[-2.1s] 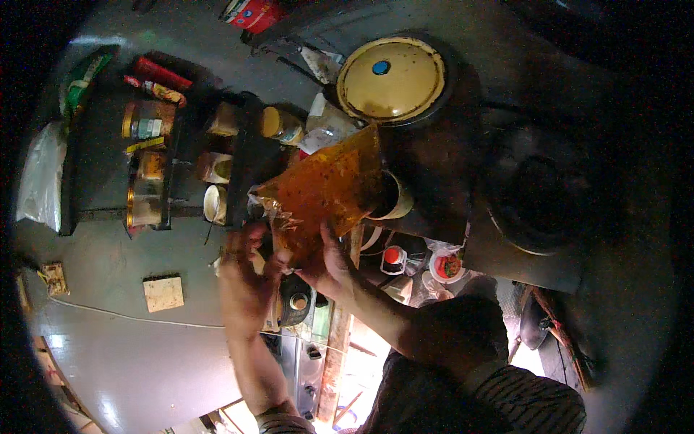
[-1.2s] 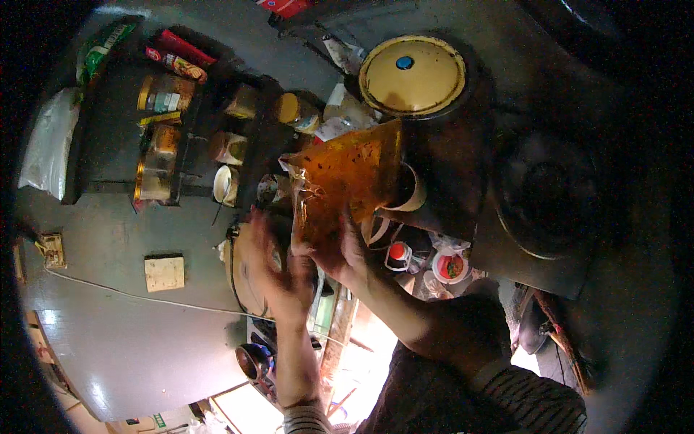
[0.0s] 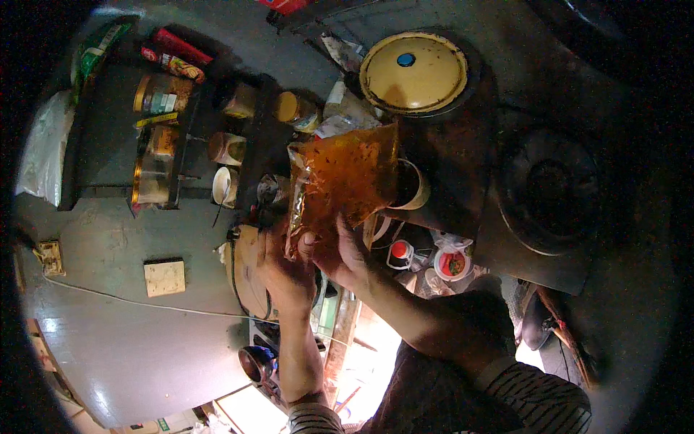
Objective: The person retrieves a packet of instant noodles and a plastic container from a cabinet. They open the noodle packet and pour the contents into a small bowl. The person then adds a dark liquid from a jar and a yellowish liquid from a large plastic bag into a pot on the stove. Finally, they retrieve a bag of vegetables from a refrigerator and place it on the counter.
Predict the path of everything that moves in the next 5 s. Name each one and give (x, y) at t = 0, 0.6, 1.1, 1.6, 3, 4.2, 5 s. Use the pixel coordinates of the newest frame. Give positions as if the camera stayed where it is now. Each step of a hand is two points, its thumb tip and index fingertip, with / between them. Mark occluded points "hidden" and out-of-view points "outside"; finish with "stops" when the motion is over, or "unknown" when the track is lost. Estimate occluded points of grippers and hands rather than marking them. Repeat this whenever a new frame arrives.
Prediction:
left hand: (304, 232)/(288, 222) (297, 209)/(290, 224) (300, 211)/(290, 224) (290, 209)/(283, 221) (286, 216)/(279, 217) (276, 222)/(275, 225) (283, 216)/(279, 223)
right hand: (342, 210)/(307, 209) (339, 213)/(312, 204) (333, 216)/(316, 207) (344, 207)/(324, 200) (353, 203)/(343, 190) (349, 215)/(348, 205) (337, 219)/(333, 200)

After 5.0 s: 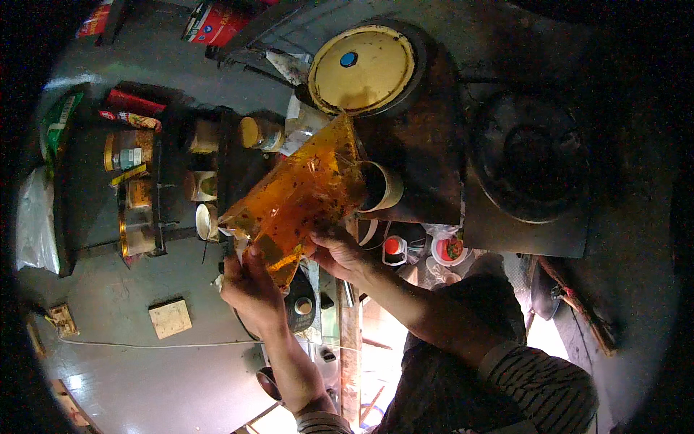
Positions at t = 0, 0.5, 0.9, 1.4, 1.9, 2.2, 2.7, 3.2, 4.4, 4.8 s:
orange-stained plastic sauce bag: (295, 199) (292, 199) (294, 197) (298, 196) (289, 196) (290, 196) (285, 199) (284, 201) (286, 217) (289, 220)
left hand: (250, 246)/(250, 252) (246, 243)/(245, 247) (250, 244)/(251, 240) (252, 241)/(252, 241) (248, 242)/(252, 244) (246, 245)/(247, 249) (240, 244)/(246, 261) (238, 248)/(242, 261) (252, 277)/(254, 278) (253, 274)/(254, 274)
right hand: (310, 234)/(305, 216) (310, 241)/(299, 222) (310, 235)/(304, 222) (320, 221)/(319, 210) (329, 211)/(329, 204) (335, 206)/(335, 203) (337, 202)/(338, 200) (348, 195)/(341, 198) (335, 199)/(331, 190) (337, 200)/(333, 191)

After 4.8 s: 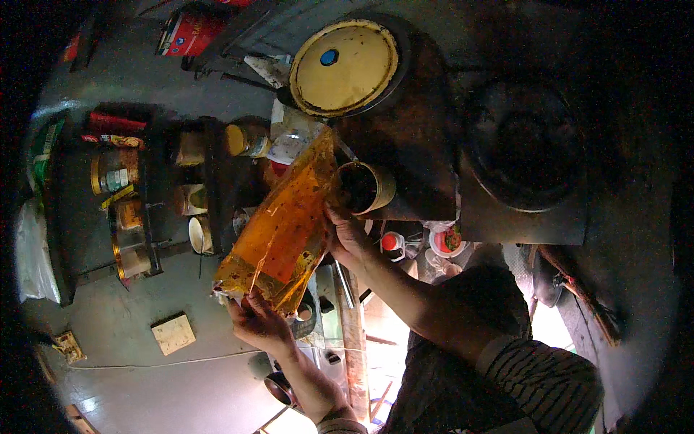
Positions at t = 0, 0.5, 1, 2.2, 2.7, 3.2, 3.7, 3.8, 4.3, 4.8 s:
orange-stained plastic sauce bag: (280, 230) (274, 234) (319, 257) (472, 354) (536, 401) (627, 375) hidden hidden hidden hidden
white woven sack: hidden hidden hidden hidden (633, 222) (633, 222) (633, 222) (633, 222) (633, 222) (653, 222)
left hand: (248, 289)/(249, 288) (243, 300)/(246, 296) (323, 318)/(327, 314) (461, 326)/(459, 325) (506, 367)/(506, 363) (530, 358)/(532, 354) (618, 300)/(619, 298) (629, 282)/(629, 281) (625, 212)/(622, 209) (643, 228)/(643, 230)
right hand: (328, 204)/(323, 195) (323, 211)/(319, 206) (344, 235)/(345, 235) (516, 360)/(516, 358) (556, 406)/(556, 408) (625, 386)/(624, 386) unknown

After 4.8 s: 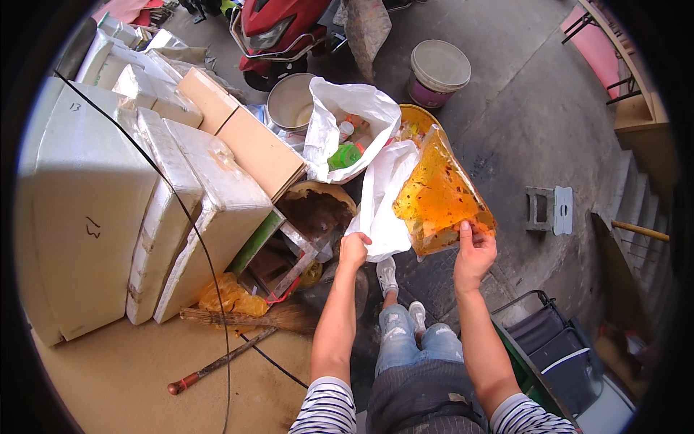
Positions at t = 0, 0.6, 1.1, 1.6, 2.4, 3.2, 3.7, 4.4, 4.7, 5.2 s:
orange-stained plastic sauce bag: (440, 197) (411, 193) (428, 123) (386, 187) hidden hidden hidden hidden hidden hidden
white woven sack: (383, 203) (373, 202) (384, 207) (407, 184) (387, 230) (369, 328) hidden hidden hidden hidden
left hand: (358, 246)/(367, 240) (356, 241)/(363, 225) (352, 240)/(356, 226) (353, 227)/(357, 208) (320, 262)/(314, 249) outside outside outside (165, 426)/(164, 423) (155, 408)/(155, 405)
right hand: (467, 223)/(468, 220) (427, 213)/(431, 220) (446, 158)/(452, 156) (379, 224)/(387, 219) (398, 216)/(400, 210) (349, 394)/(343, 388) outside (173, 421)/(171, 413) (163, 404)/(163, 401) (162, 404)/(164, 403)

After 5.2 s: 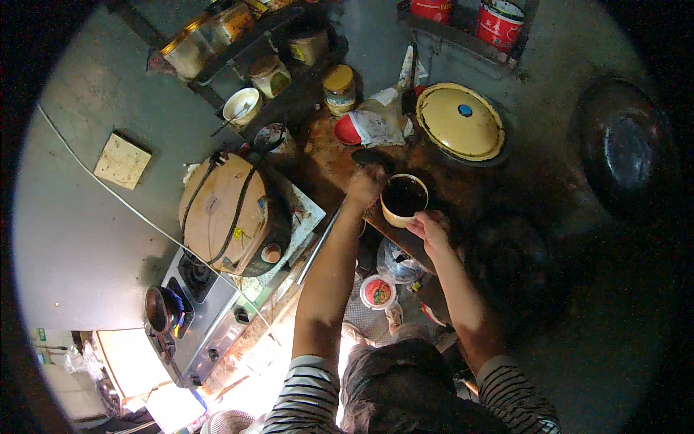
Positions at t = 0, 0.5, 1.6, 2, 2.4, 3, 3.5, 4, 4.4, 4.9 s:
cream plastic tub of dark sauce: (404, 200) (408, 206) (413, 238) (413, 240) (405, 248) (343, 284) (265, 342) (242, 358) (226, 364) (191, 349)
sauce-coated spoon: hidden hidden hidden hidden hidden hidden (251, 347) (223, 352) (202, 355) (177, 357)
left hand: (383, 174)/(381, 172) (385, 208)/(383, 205) (390, 247)/(388, 236) (390, 253)/(388, 239) (383, 261)/(380, 245) (327, 299)/(327, 282) (247, 348)/(244, 347) (248, 362)/(242, 358) (236, 363)/(232, 359) (179, 367)/(174, 361)
right hand: (415, 212)/(415, 214) (421, 221)/(423, 222) (423, 256)/(418, 249) (419, 259)/(423, 248) (416, 267)/(418, 250) (376, 287)/(376, 261) (303, 332)/(302, 298) (271, 347)/(270, 321) (253, 352)/(254, 326) (215, 338)/(218, 315)

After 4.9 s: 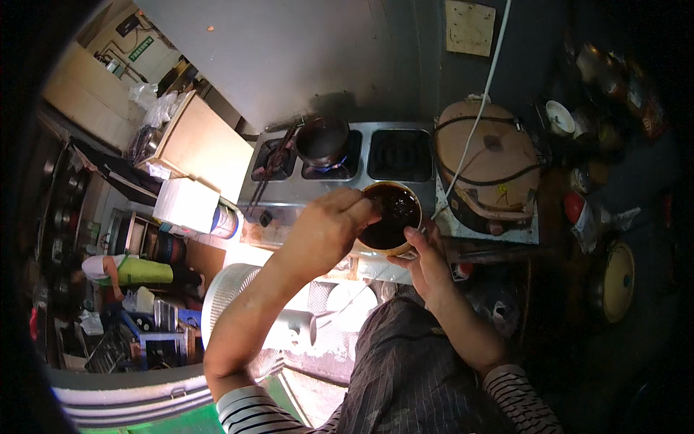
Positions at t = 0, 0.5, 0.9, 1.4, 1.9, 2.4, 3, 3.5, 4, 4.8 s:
cream plastic tub of dark sauce: (389, 218) (361, 183) (356, 173) (355, 162) (360, 154) (369, 160) (360, 161) (356, 160) (359, 158) (368, 157)
sauce-coated spoon: (381, 213) (334, 178) (327, 158) (326, 147) (304, 123) (304, 133) (286, 115) (324, 142) (322, 136) (304, 128)
left hand: (364, 221)/(370, 211) (319, 166)/(327, 175) (291, 147)/(302, 154) (285, 133)/(296, 140) (263, 121)/(272, 123) (300, 143)/(303, 137) (246, 115)/(258, 119) (311, 128)/(312, 137) (289, 118)/(296, 125) (298, 143)/(301, 137)
right hand: (408, 233)/(414, 214) (380, 195)/(391, 184) (374, 181)/(385, 174) (370, 168)/(386, 165) (374, 158)/(388, 157) (384, 166)/(395, 162) (376, 165)/(387, 160) (370, 165)/(383, 162) (373, 164)/(387, 161) (383, 162)/(394, 160)

